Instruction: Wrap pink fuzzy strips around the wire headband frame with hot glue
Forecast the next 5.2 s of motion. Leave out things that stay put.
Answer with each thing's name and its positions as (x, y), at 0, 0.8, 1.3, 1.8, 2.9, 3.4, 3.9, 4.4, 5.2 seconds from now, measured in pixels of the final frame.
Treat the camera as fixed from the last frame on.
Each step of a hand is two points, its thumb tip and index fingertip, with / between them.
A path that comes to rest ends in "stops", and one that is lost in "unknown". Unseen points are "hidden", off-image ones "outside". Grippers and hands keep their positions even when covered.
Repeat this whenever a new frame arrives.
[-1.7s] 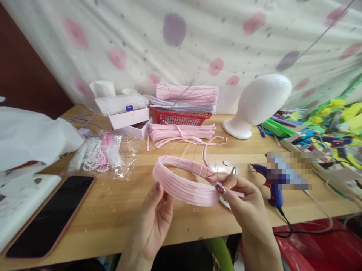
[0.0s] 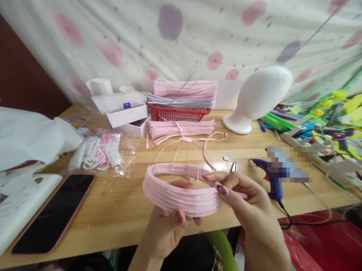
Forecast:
pink fuzzy wire headband frame: (182, 186) (194, 185) (202, 186) (201, 188) (199, 192) (200, 193) (200, 192) (195, 186) (192, 186)
left hand: (187, 208)/(187, 189) (163, 219)/(149, 228) (189, 209)/(181, 178) (185, 200)/(181, 180) (196, 214)/(199, 202) (195, 214)/(198, 203) (195, 210)/(198, 192) (190, 207)/(189, 201) (202, 190)/(189, 190)
right hand: (217, 185)/(224, 196) (231, 183)/(237, 192) (239, 186)/(243, 195) (236, 186)/(242, 198) (236, 195)/(245, 209) (236, 196)/(244, 210) (235, 196)/(241, 208) (229, 193)/(233, 204) (217, 201)/(217, 197)

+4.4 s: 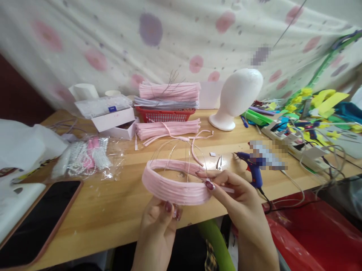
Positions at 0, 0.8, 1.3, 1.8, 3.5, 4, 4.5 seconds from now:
pink fuzzy wire headband frame: (178, 179) (174, 179) (174, 179) (176, 180) (178, 176) (185, 168) (180, 181)
left hand: (170, 197)/(173, 194) (180, 181)/(172, 183) (181, 180)/(176, 185) (181, 180)/(178, 187) (199, 203)/(192, 201) unknown
right hand: (208, 182)/(213, 192) (197, 190)/(196, 187) (197, 189)/(196, 192) (199, 191)/(196, 193) (207, 183)/(207, 184) (210, 175)/(208, 177) (211, 187)/(211, 190)

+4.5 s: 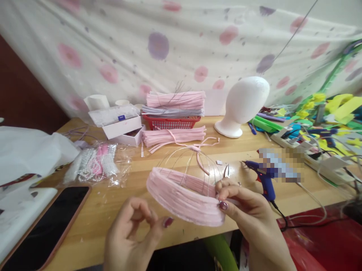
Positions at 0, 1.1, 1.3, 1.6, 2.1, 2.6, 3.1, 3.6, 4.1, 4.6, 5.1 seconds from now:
pink fuzzy wire headband frame: (186, 191) (190, 209) (189, 210) (189, 208) (189, 195) (196, 186) (195, 186) (190, 178) stops
left hand: (172, 210)/(151, 222) (195, 242)/(180, 213) (193, 239)/(178, 214) (186, 242)/(170, 205) (160, 210)/(154, 220) (137, 192)/(136, 192) (147, 198)/(140, 198) (145, 201)/(139, 197) (177, 227)/(183, 215) (186, 236)/(186, 207) (193, 217)/(191, 206)
right hand: (218, 200)/(218, 202) (220, 208)/(220, 211) (219, 208)/(219, 211) (218, 207)/(218, 210) (215, 206)/(214, 211) (212, 201)/(206, 205) (211, 205)/(205, 208) (209, 199)/(206, 201) (190, 214)/(182, 214) (196, 203)/(188, 198) (190, 210)/(185, 210)

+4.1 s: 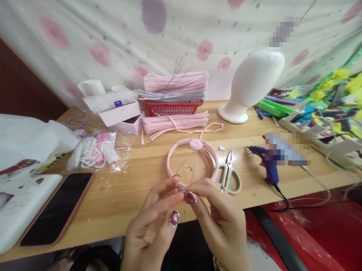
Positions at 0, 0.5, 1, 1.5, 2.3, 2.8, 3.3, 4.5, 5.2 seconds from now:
pink fuzzy wire headband frame: (192, 163) (192, 163) (192, 163) (192, 163) (192, 163) (192, 163) (192, 163) (161, 172) (165, 172)
left hand: (176, 208)/(182, 197) (186, 217)/(185, 190) (192, 199)/(190, 188) (165, 191)/(167, 200) (211, 202)/(231, 210) (284, 267)/(283, 232) (243, 245)/(228, 263) (184, 186)/(178, 174) (183, 189)/(179, 174)
right hand: (190, 196)/(181, 196) (196, 186)/(187, 180) (189, 192)/(184, 192) (193, 186)/(185, 192) (212, 198)/(201, 205) (307, 202)/(280, 216) (343, 191)/(334, 184) (213, 158)/(209, 156) (198, 175)/(186, 176)

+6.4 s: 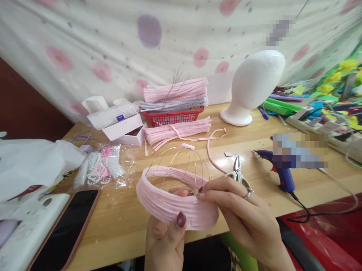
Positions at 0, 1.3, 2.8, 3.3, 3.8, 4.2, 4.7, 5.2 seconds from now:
pink fuzzy wire headband frame: (178, 193) (182, 192) (177, 184) (153, 186) (160, 182) (168, 186) stops
scissors with pale green handles: (238, 172) (238, 172) (236, 181) (237, 187) (220, 204) (201, 224) (201, 218) (199, 219)
left hand: (183, 206)/(179, 194) (186, 197)/(183, 183) (177, 193)/(168, 182) (170, 198)/(166, 201) (171, 190)/(164, 188) (186, 196)/(183, 202) (184, 197)/(179, 202) (183, 197)/(180, 200)
right hand: (218, 198)/(199, 201) (219, 197)/(195, 201) (233, 181)/(235, 181) (239, 196)/(252, 203) unknown

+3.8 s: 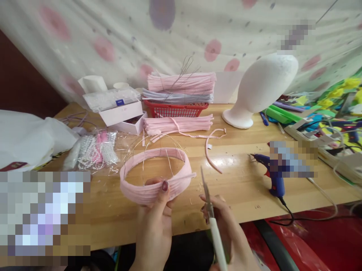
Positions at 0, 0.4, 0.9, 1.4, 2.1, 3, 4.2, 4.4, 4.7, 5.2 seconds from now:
pink fuzzy wire headband frame: (156, 173) (163, 178) (161, 178) (162, 178) (159, 176) (168, 173) (173, 174) stops
scissors with pale green handles: (214, 201) (194, 219) (194, 213) (193, 214) (224, 177) (228, 183) (234, 181) stops
left hand: (167, 182)/(159, 179) (182, 189)/(177, 195) (180, 190)/(174, 195) (179, 190)/(174, 194) (172, 190)/(161, 187) (180, 188)/(171, 186) (179, 186)/(175, 184) (180, 187)/(175, 178) (178, 185)/(175, 181) (179, 184)/(177, 182)

